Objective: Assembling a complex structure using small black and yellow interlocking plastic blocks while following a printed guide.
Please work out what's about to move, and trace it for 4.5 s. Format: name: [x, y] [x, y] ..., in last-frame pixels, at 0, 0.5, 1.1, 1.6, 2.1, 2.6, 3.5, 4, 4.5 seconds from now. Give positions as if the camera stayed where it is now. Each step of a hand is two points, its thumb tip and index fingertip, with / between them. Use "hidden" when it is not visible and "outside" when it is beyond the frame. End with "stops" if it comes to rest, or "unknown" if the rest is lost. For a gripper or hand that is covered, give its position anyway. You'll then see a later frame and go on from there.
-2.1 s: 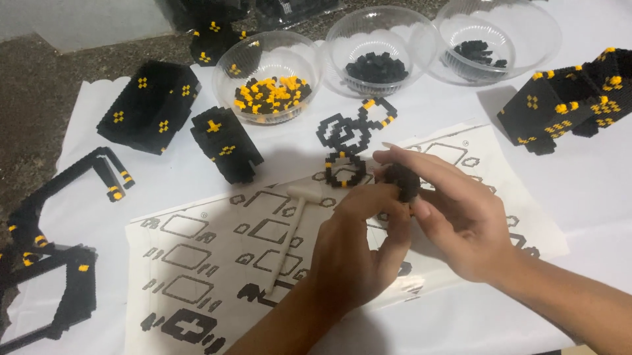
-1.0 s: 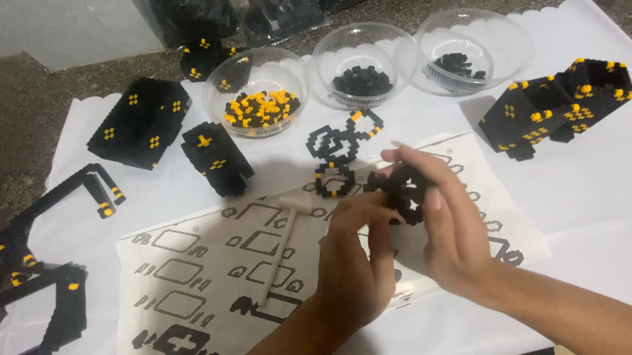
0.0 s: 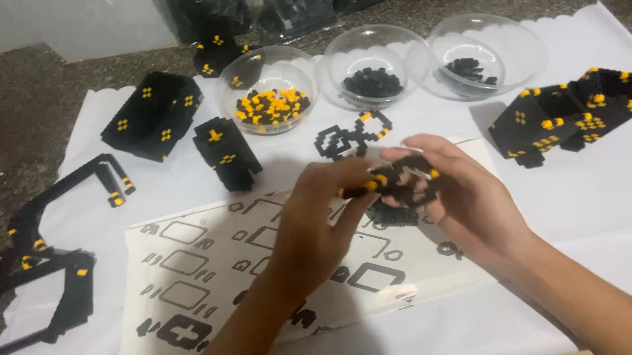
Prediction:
black block ring with one yellow mark: [412, 180] [418, 207] [440, 199] [411, 179] [414, 196] [400, 180] [394, 190] [403, 206] [388, 201]
black block ring with two yellow marks: [363, 187] [372, 216] [375, 216] [355, 190] [385, 205] [370, 190] [354, 188] [386, 208] [376, 199]
left hand: [371, 196]/[372, 170] [380, 215]/[376, 184] [360, 204]/[384, 197] [367, 188]/[364, 179] [393, 205]/[401, 189] [384, 198]/[384, 173] [378, 226]/[357, 161] [401, 235]/[395, 178] [395, 226]/[385, 184]
right hand: [426, 155]/[405, 149] [412, 183]/[395, 174] [416, 200]/[415, 183] [442, 161]/[397, 143] [423, 185]/[380, 159] [413, 199]/[378, 152] [399, 184]/[376, 172] [392, 193]/[370, 168] [394, 197]/[377, 162]

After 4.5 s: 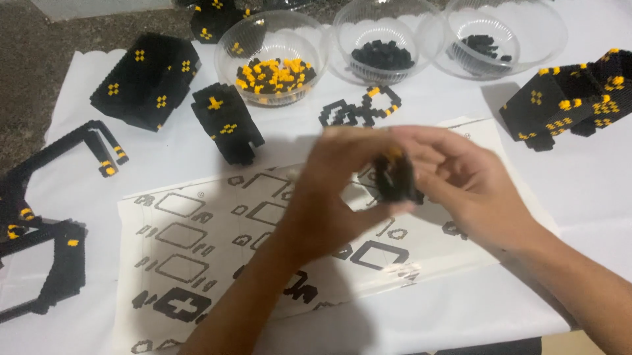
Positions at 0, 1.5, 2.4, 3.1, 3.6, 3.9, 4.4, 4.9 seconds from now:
black block ring with one yellow mark: [401, 177] [316, 116] [370, 142] [379, 161] [388, 162] [389, 169] [362, 162] [352, 171]
black block ring with two yellow marks: [389, 176] [307, 118] [362, 147] [372, 162] [377, 164] [380, 170] [354, 164] [343, 167]
left hand: [407, 204]/[402, 159] [340, 133]/[307, 86] [389, 174]/[369, 114] [374, 172]/[381, 124] [389, 180]/[388, 120] [363, 185]/[395, 121] [359, 164]/[381, 134] [327, 184]/[368, 136]
right hand: [407, 174]/[391, 137] [395, 205]/[382, 228] [480, 334]/[412, 307] [417, 177]/[408, 162] [398, 190]/[400, 187] [392, 201]/[392, 190] [479, 127]/[423, 158] [483, 87]/[441, 100]

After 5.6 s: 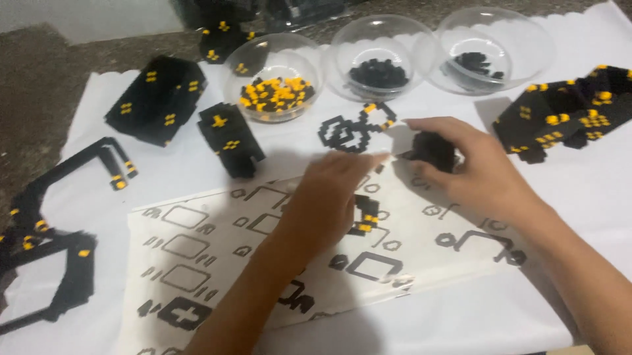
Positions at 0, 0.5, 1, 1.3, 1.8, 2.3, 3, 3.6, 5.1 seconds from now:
black block ring with two yellow marks: [360, 210] [360, 210] [360, 210] [355, 214] [376, 198] [406, 143] [399, 154] [405, 153] [383, 164]
tiny black block: hidden hidden hidden [317, 146] hidden hidden hidden hidden [184, 171]
left hand: [346, 186]/[385, 155] [354, 168]/[389, 161] [347, 162]/[347, 140] [314, 152]/[327, 138] [293, 183]/[293, 169] [299, 180]/[322, 155] [262, 185]/[275, 160] [235, 182]/[252, 169] [379, 180]/[381, 156]
right hand: [419, 167]/[408, 123] [413, 182]/[412, 123] [373, 248]/[356, 180] [364, 249]/[345, 188] [385, 222]/[374, 190] [404, 169]/[412, 142] [392, 182]/[416, 147] [396, 175]/[421, 136] [401, 169]/[393, 148]

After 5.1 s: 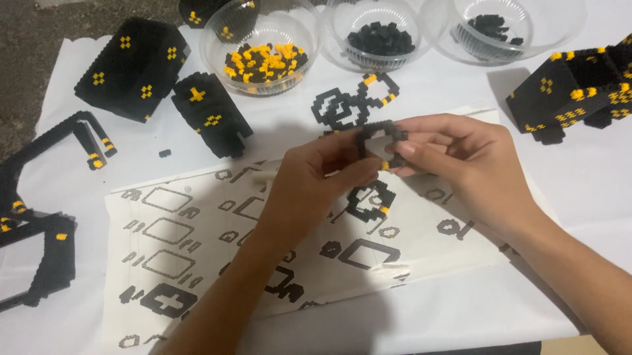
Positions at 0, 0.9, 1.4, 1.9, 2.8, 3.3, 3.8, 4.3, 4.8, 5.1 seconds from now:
black block ring with two yellow marks: [382, 145] [383, 164] [382, 155] [382, 148] [437, 117] [446, 113] [436, 120] [382, 176] [358, 230] [352, 241]
tiny black block: hidden hidden hidden hidden hidden hidden outside [351, 160] hidden hidden
left hand: [377, 165]/[380, 136] [394, 188]/[378, 146] [399, 177]/[378, 142] [396, 185]/[376, 127] [317, 1]/outside [372, 28]/[398, 26] outside [341, 167]/[348, 145] [314, 240]/[323, 222] [316, 245]/[318, 225]
right hand: [402, 152]/[394, 128] [399, 146]/[394, 142] [406, 147]/[395, 130] [404, 151]/[391, 120] [448, 113]/[432, 100] [454, 109]/[440, 102] [446, 115]/[430, 104] [381, 201]/[362, 153] [359, 264]/[340, 210] [353, 269]/[343, 218]

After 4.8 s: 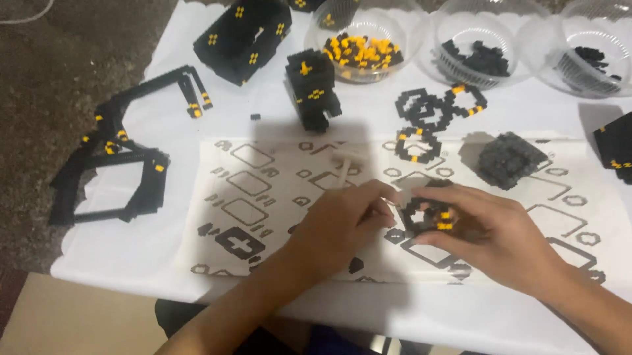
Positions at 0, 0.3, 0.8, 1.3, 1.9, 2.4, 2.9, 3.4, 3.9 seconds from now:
black block ring with two yellow marks: [427, 217] [415, 227] [417, 222] [413, 220] [408, 215] [418, 224] [421, 223] [423, 219] [414, 237]
left hand: [384, 216]/[395, 203] [383, 222]/[392, 204] [381, 218]/[391, 211] [382, 213]/[389, 200] [370, 212]/[379, 200] [381, 233]/[394, 218] [386, 220]/[399, 216] [405, 233]/[400, 233] [374, 277]/[379, 273]
right hand: [420, 248]/[414, 195] [411, 252]/[411, 204] [412, 250]/[406, 203] [413, 251]/[408, 200] [414, 252]/[407, 201] [410, 247]/[408, 207] [414, 254]/[409, 210] [418, 246]/[410, 209] [418, 245]/[407, 215]

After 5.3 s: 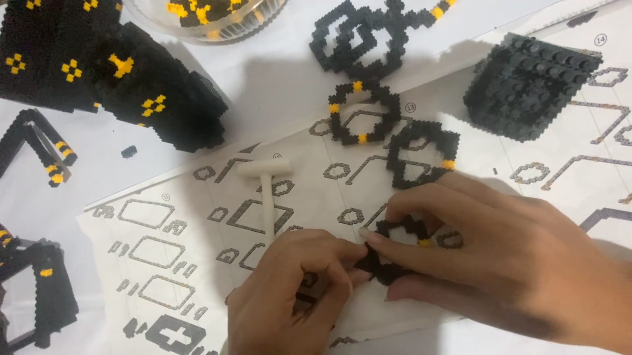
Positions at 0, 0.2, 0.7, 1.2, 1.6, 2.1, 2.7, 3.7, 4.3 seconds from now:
left hand: [345, 265]/[346, 286] [346, 263]/[346, 287] [346, 262]/[346, 285] [347, 260]/[350, 285] [348, 266]/[361, 284] [345, 265]/[350, 284] [346, 257]/[360, 285] [357, 270]/[360, 273] [369, 270]/[371, 256]
right hand: [397, 292]/[372, 242] [395, 291]/[373, 239] [393, 294]/[374, 237] [394, 290]/[372, 238] [391, 294]/[385, 250] stops

